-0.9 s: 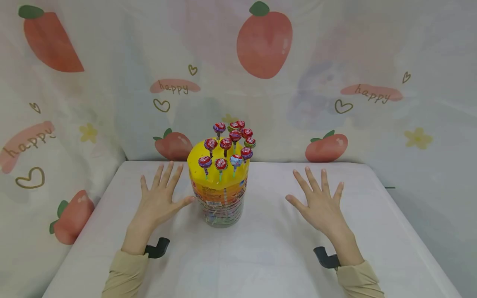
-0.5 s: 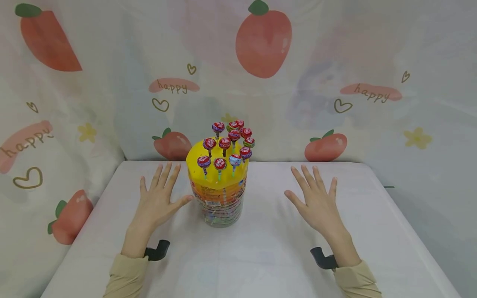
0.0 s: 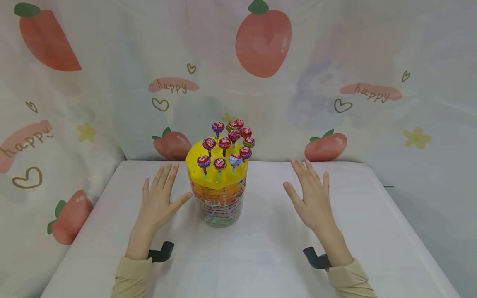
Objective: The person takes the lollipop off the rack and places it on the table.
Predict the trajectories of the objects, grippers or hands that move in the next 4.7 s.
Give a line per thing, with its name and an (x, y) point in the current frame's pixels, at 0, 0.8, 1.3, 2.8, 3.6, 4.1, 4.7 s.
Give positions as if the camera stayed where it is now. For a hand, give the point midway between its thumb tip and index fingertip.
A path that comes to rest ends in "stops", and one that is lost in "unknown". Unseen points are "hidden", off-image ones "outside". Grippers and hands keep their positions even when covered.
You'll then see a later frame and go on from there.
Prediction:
purple lollipop with yellow stick: (245, 154) (245, 154) (245, 154) (245, 152) (261, 153) (270, 167) (268, 172)
left hand: (194, 179) (195, 178) (197, 179) (205, 185) stops
right hand: (296, 172) (289, 163) (278, 159) (253, 152) (270, 152) (279, 166) (276, 172)

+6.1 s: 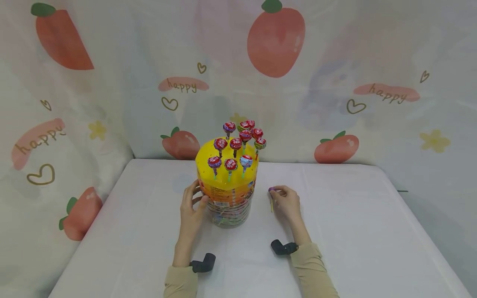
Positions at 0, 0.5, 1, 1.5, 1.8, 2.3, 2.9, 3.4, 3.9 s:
right hand: (280, 189) (280, 192) (285, 188) (287, 176) (283, 178) (271, 176) (258, 161) stops

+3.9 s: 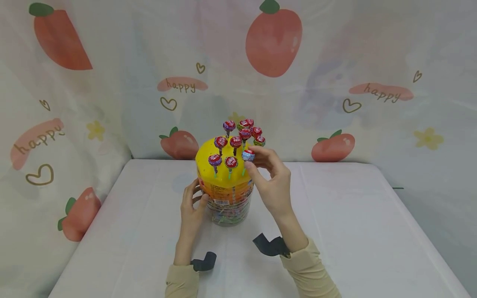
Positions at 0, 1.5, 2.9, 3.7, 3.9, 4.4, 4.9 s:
blue lollipop with green stick: (248, 156) (276, 174) (279, 190) (279, 193) stops
right hand: (257, 157) (285, 173) (287, 189) (288, 191) (289, 191) (290, 187) (296, 176)

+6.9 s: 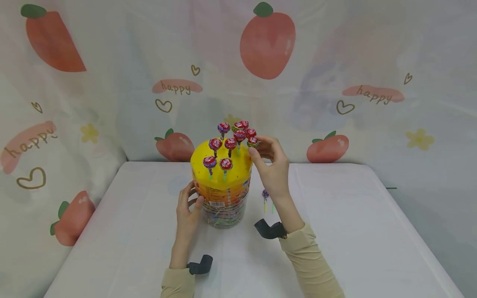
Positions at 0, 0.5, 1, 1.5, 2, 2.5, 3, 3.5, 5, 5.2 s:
green lollipop with red stick: (253, 143) (254, 141) (257, 143) (267, 159) (277, 173) (282, 176) (284, 182) (286, 186) (283, 195) (284, 195)
right hand: (262, 144) (262, 143) (266, 144) (275, 159) (284, 172) (290, 177) (292, 181) (294, 185) (292, 192) (292, 193)

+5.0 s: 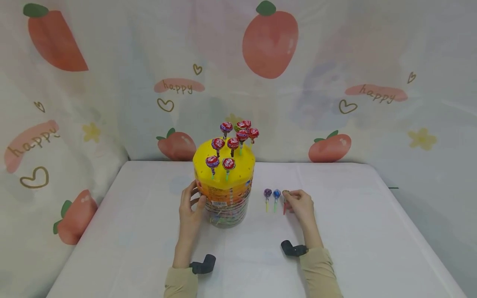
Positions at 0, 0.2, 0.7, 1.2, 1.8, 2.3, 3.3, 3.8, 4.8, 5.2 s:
red-green lollipop with green stick: (228, 165) (228, 165) (228, 165) (228, 165) (228, 165) (228, 165) (228, 165) (228, 165) (237, 160) (260, 165)
right hand: (294, 192) (294, 193) (295, 194) (295, 194) (299, 185) (285, 175) (245, 168) (238, 167) (247, 161) (268, 165)

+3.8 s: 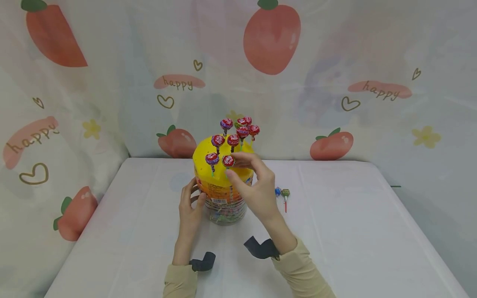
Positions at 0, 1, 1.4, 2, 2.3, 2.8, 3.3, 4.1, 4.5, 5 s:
red-green lollipop with green stick: (228, 161) (238, 158) (260, 162) (279, 174) (287, 173) (297, 179) (295, 188) (294, 194) stops
right hand: (238, 164) (248, 159) (269, 163) (288, 174) (295, 174) (305, 178) (303, 186) (303, 193) (304, 193) (308, 191)

